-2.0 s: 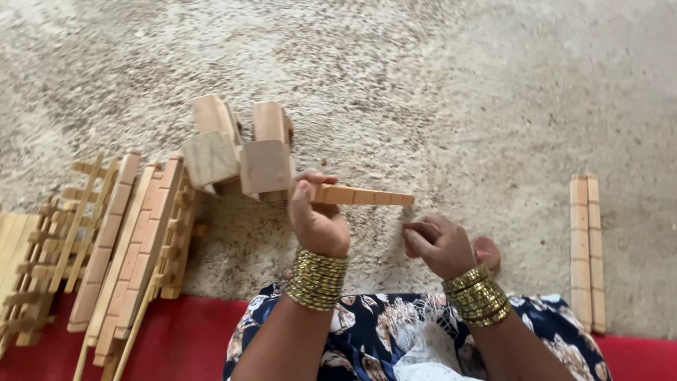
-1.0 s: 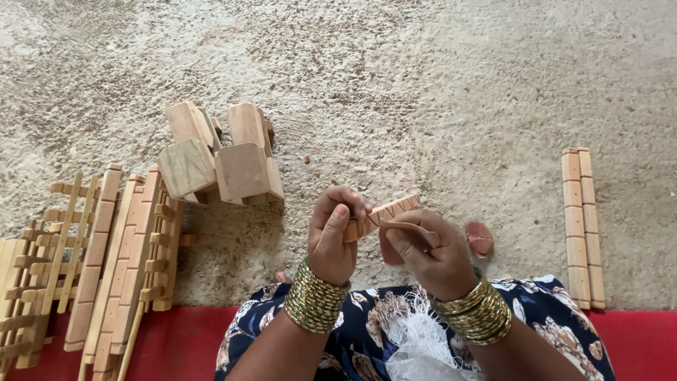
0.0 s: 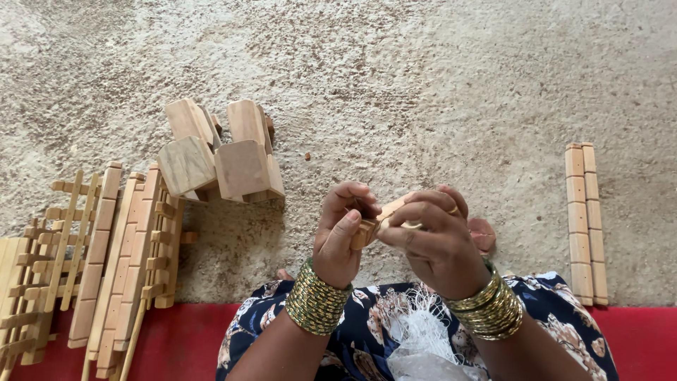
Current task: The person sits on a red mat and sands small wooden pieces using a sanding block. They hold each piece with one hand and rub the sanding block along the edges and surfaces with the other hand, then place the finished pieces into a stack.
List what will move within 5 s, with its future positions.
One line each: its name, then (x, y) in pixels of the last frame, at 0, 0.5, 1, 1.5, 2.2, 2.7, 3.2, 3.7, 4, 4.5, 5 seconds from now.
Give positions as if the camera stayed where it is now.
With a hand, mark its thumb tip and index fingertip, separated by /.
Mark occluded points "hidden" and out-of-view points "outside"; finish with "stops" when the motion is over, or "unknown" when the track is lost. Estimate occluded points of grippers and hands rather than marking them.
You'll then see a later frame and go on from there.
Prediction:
left hand: (354, 214)/(363, 190) (361, 218)/(369, 191) (360, 218)/(368, 191) (356, 220)/(365, 193) (352, 220)/(360, 191) (345, 216)/(352, 189) (338, 212)/(344, 189) (340, 212)/(347, 189) stops
right hand: (391, 233)/(381, 239) (392, 234)/(382, 234) (386, 243)/(382, 245) (391, 217)/(385, 215) (391, 234)/(383, 226) (399, 219)/(391, 214) (395, 232)/(391, 228) (395, 223)/(391, 223) (395, 229)/(389, 229) (396, 217)/(391, 216) (398, 223)/(391, 224)

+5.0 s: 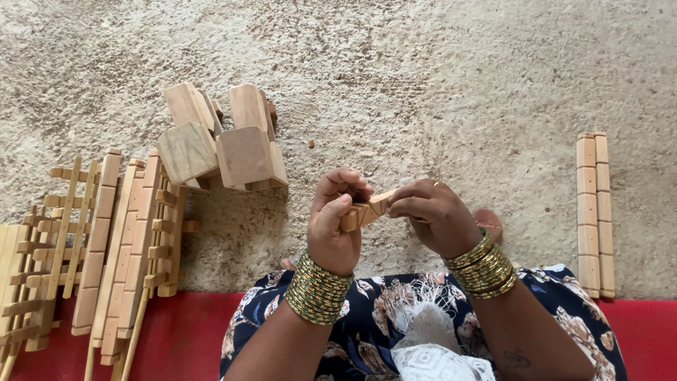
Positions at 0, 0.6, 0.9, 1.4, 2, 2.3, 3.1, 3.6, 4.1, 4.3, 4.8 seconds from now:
wooden stick with zigzag grooves: (379, 205) (379, 205) (377, 205) (378, 207) (374, 205) (373, 206) (360, 201) (358, 193) (358, 204) (359, 200) (356, 196)
reddish-brown sandpaper piece: (408, 215) (408, 212) (407, 215) (406, 200) (412, 197) (404, 193) (400, 193) (406, 190) (401, 197) (410, 202) (411, 197)
left hand: (343, 199)/(353, 176) (344, 200)/(354, 178) (343, 200)/(353, 177) (345, 204)/(354, 181) (332, 199)/(340, 176) (332, 201)/(340, 178) (293, 179)/(310, 197) (272, 190)/(303, 190) (297, 191)/(304, 197) (286, 196)/(295, 194) (285, 174)/(290, 180)
right hand: (399, 211)/(393, 211) (400, 202)/(393, 200) (399, 205)/(391, 207) (403, 199)/(396, 197) (409, 197)/(401, 195) (401, 196)/(398, 192) (400, 193)/(393, 190) (400, 196)/(394, 193) (399, 199)/(393, 198) (407, 202)/(406, 202) (390, 200)/(384, 181)

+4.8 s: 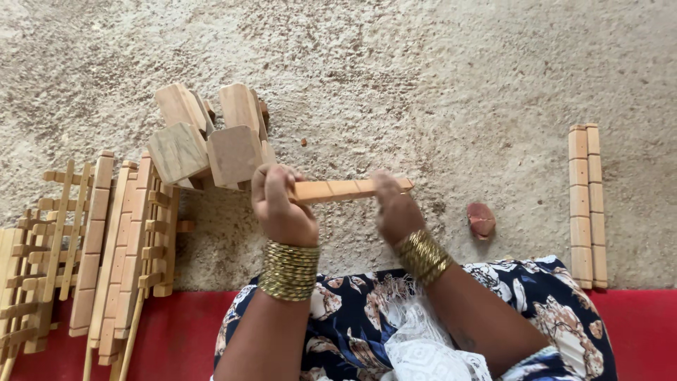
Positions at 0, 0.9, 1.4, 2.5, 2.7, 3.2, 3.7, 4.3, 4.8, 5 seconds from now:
wooden stick with zigzag grooves: (349, 189) (350, 183) (351, 198) (333, 150) (331, 123) (334, 119) (407, 178) (426, 203) (367, 170) (371, 169)
reddish-brown sandpaper piece: (407, 189) (409, 180) hidden (423, 196) hidden hidden hidden hidden hidden hidden
left hand: (276, 169)/(281, 174) (285, 162)/(285, 167) (325, 192)/(334, 178) (318, 140)/(342, 140) (337, 138)/(365, 138) (378, 180)/(372, 160) (417, 220)/(409, 193) (387, 203)/(420, 185) (276, 162)/(314, 158) (285, 171)/(321, 163)
right hand: (385, 193)/(379, 174) (415, 178)/(403, 163) (358, 204)/(351, 181) (402, 207)/(407, 196) (391, 200)/(388, 191) (393, 199)/(368, 196) (434, 157)/(419, 146) (533, 134)/(522, 144) (461, 143)/(450, 150) (464, 140)/(453, 145)

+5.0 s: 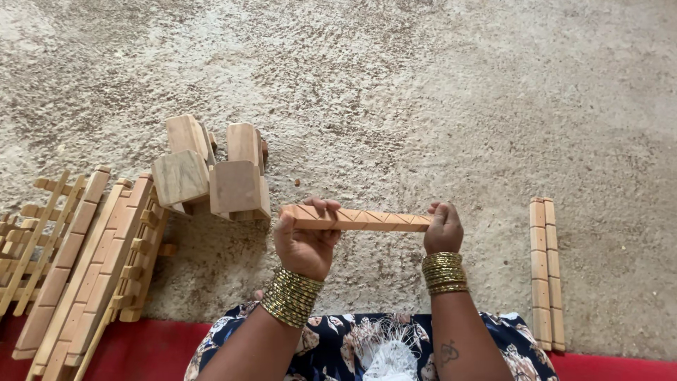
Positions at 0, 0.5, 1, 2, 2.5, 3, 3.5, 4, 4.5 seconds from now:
wooden stick with zigzag grooves: (360, 220) (365, 235) (359, 228) (367, 236) (356, 246) (345, 186) (458, 184) (502, 250) (488, 268)
reddish-brown sandpaper piece: hidden hidden hidden hidden (433, 278) (396, 247) hidden hidden hidden
left hand: (286, 214)/(317, 211) (338, 237)/(350, 223) (319, 222)/(317, 204) (328, 225)/(334, 226) (270, 206)/(287, 207) (376, 243)/(378, 225) (462, 258)/(449, 240) (476, 276)/(470, 268) (478, 279)/(468, 286)
right hand: (441, 203)/(432, 205) (381, 227)/(367, 224) (384, 213)/(370, 216) (379, 228)/(371, 227) (415, 277)/(425, 274) (383, 244)/(389, 238) (458, 235)/(469, 227) (495, 274)/(508, 271) (485, 297)/(494, 290)

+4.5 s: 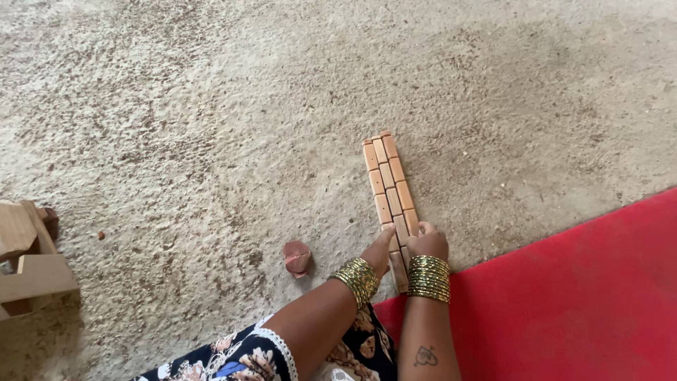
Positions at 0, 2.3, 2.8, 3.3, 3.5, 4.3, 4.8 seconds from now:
left hand: (393, 224)/(394, 231) (52, 358)/(63, 337) outside/(87, 378) outside outside outside outside

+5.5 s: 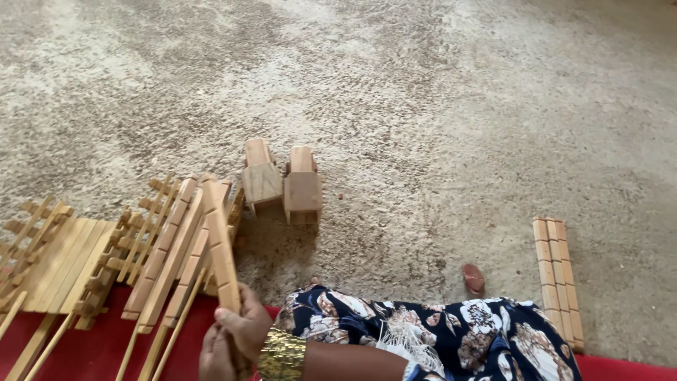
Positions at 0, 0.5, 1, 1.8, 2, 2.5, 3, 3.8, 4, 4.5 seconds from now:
wooden stick with straight notches: (223, 265) (411, 245) (411, 259) (406, 232) (404, 228) (413, 232) (411, 232) (403, 235) (400, 236) (398, 233)
reddish-brown sandpaper piece: hidden hidden hidden (404, 247) (398, 246) (399, 262) (409, 249) hidden hidden hidden
left hand: (234, 324)/(236, 305) (372, 311)/(377, 302) (365, 299)/(362, 283) (348, 235)/(348, 230) (350, 233)/(350, 230) (369, 244)/(374, 243) (359, 238)/(361, 237) (360, 236)/(367, 248) (358, 237)/(363, 246) (355, 233)/(358, 240)
right hand: (223, 308)/(228, 283) (379, 279)/(379, 267) (398, 271)/(412, 258) (400, 243)/(399, 233) (394, 243)/(396, 241) (393, 258)/(389, 254) (414, 241)/(404, 241) (397, 254)/(386, 236) (395, 259)/(384, 238) (388, 261)/(380, 240)

